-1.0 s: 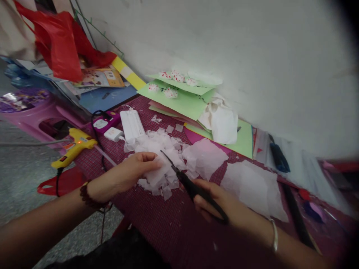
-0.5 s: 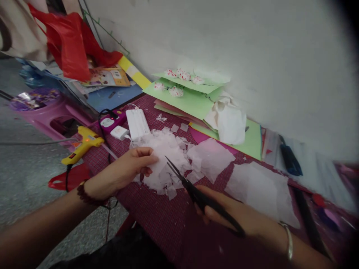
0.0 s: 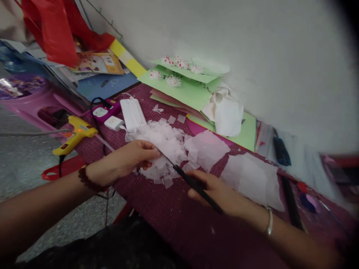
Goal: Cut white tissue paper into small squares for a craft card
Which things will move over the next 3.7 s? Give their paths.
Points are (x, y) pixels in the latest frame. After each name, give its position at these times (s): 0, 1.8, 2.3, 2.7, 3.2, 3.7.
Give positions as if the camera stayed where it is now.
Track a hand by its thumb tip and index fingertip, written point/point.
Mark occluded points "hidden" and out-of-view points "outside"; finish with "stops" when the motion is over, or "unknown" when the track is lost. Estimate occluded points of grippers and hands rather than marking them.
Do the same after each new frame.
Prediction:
black-handled scissors: (190, 180) (239, 227) (290, 258) stops
white tissue sheet: (208, 149) (208, 149) (208, 149) (220, 144) (245, 131) (201, 198)
left hand: (162, 157)/(156, 159) (182, 139)/(195, 131) unknown
right hand: (183, 197)/(182, 187) (250, 248)/(240, 217) (281, 251)/(267, 219) (283, 262)/(270, 230) (286, 268)/(281, 241) outside/(294, 255)

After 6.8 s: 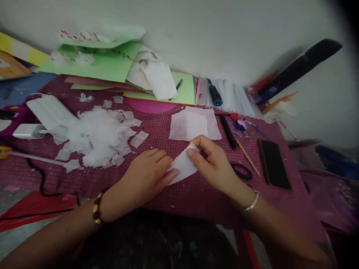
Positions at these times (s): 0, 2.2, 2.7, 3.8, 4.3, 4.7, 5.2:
black-handled scissors: (236, 169) (196, 162) (146, 155) (138, 151) (145, 152) stops
white tissue sheet: (182, 164) (66, 125) (81, 122) (90, 126) (102, 128) (105, 127) (105, 133)
left hand: (176, 171)/(167, 174) (80, 130)/(63, 124) (71, 122)/(63, 113) (99, 130)/(90, 127) (110, 131)/(104, 134) (90, 121)/(95, 110) (111, 132)/(115, 129)
right hand: (187, 150)/(191, 156) (194, 181)/(185, 158) (150, 165)/(141, 170) (148, 157)/(132, 159) (157, 151)/(139, 161) (158, 156)/(141, 165) (161, 152)/(140, 165)

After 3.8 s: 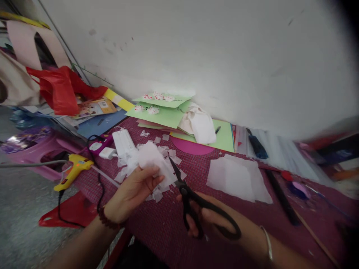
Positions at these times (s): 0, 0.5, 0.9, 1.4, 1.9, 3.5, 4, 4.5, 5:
black-handled scissors: (191, 199) (196, 202) (198, 204) (197, 204) (201, 206) (240, 227) (285, 268) (265, 257) (265, 257)
white tissue sheet: (155, 163) (162, 167) (163, 165) (165, 172) (170, 177) (172, 179) (203, 192) (229, 193) (224, 207)
white tissue offcut: hidden hidden hidden hidden hidden hidden hidden (190, 194) (182, 201)
left hand: (160, 168)/(154, 163) (168, 171)/(162, 171) (156, 159)/(159, 150) (171, 174)/(171, 169) (173, 175)/(171, 170) (174, 183)/(173, 180) (206, 198)/(208, 196) (199, 188)/(200, 187) (223, 199)/(219, 193)
right hand: (203, 212)/(179, 203) (208, 204)/(186, 207) (211, 213)/(187, 213) (214, 208)/(186, 212) (217, 213)/(190, 216) (243, 252)/(224, 217) (297, 265)/(283, 241) (230, 184)/(233, 187) (220, 208)/(220, 206)

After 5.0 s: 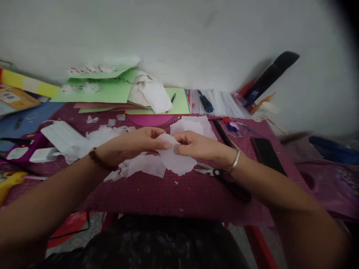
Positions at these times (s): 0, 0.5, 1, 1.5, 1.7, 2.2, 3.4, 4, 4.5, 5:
black-handled scissors: (223, 176) (223, 176) (223, 176) (223, 176) (223, 176) (223, 176) hidden (145, 155) (149, 152) (142, 158)
white tissue sheet: (175, 153) (159, 146) (154, 150) (151, 152) (146, 144) (138, 145) (92, 128) (104, 129) (115, 134) (112, 137)
left hand: (172, 148)/(171, 146) (149, 148)/(146, 143) (135, 150)/(133, 148) (126, 147)/(121, 155) (127, 137)/(129, 135) (142, 146)/(139, 148) (96, 126)/(88, 124) (110, 127)/(105, 124) (123, 131)/(118, 134) (119, 135)/(118, 138)
right hand: (171, 155)/(172, 154) (174, 143)/(177, 141) (173, 145)/(174, 143) (179, 149)/(176, 150) (172, 147)/(168, 151) (201, 163)/(192, 157) unknown

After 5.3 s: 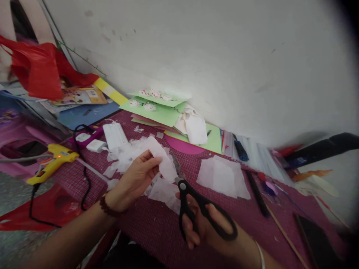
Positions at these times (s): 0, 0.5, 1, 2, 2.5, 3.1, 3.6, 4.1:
black-handled scissors: (190, 197) (188, 193) (186, 196) (190, 196) (194, 200) (202, 204) (193, 198) (189, 190)
white tissue sheet: (162, 158) (163, 167) (164, 169) (171, 176) (160, 167) (165, 168) (166, 169) (160, 169)
left hand: (166, 160)/(162, 154) (174, 180)/(172, 177) (168, 172)/(172, 171) (169, 179)/(166, 191) (160, 159)/(161, 163) (169, 171)/(167, 174) (170, 173)/(166, 179) (163, 173)/(159, 178)
right hand: (208, 204)/(180, 201) (204, 201)/(178, 200) (200, 207)/(179, 204) (208, 209)/(183, 209) (218, 221)/(190, 218) (203, 230)/(190, 195) (192, 216)/(181, 191) (189, 202)/(180, 190)

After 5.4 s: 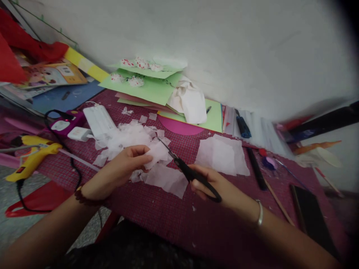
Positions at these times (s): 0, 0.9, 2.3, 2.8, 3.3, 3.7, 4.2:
black-handled scissors: (187, 170) (181, 174) (258, 228) stops
white tissue sheet: (156, 153) (155, 149) (176, 143) (181, 149) (184, 148) (187, 146) (183, 147)
left hand: (157, 158)/(152, 161) (159, 152)/(156, 156) (178, 145)/(172, 134) (183, 146)/(182, 140) (180, 147)/(181, 142) (183, 149)/(179, 152) (185, 152)/(180, 154)
right hand: (190, 183)/(179, 173) (188, 186)/(180, 178) (181, 154)/(179, 144) (180, 152)/(180, 146) (189, 149)/(186, 146) (192, 149)/(189, 145) (185, 149)/(185, 148)

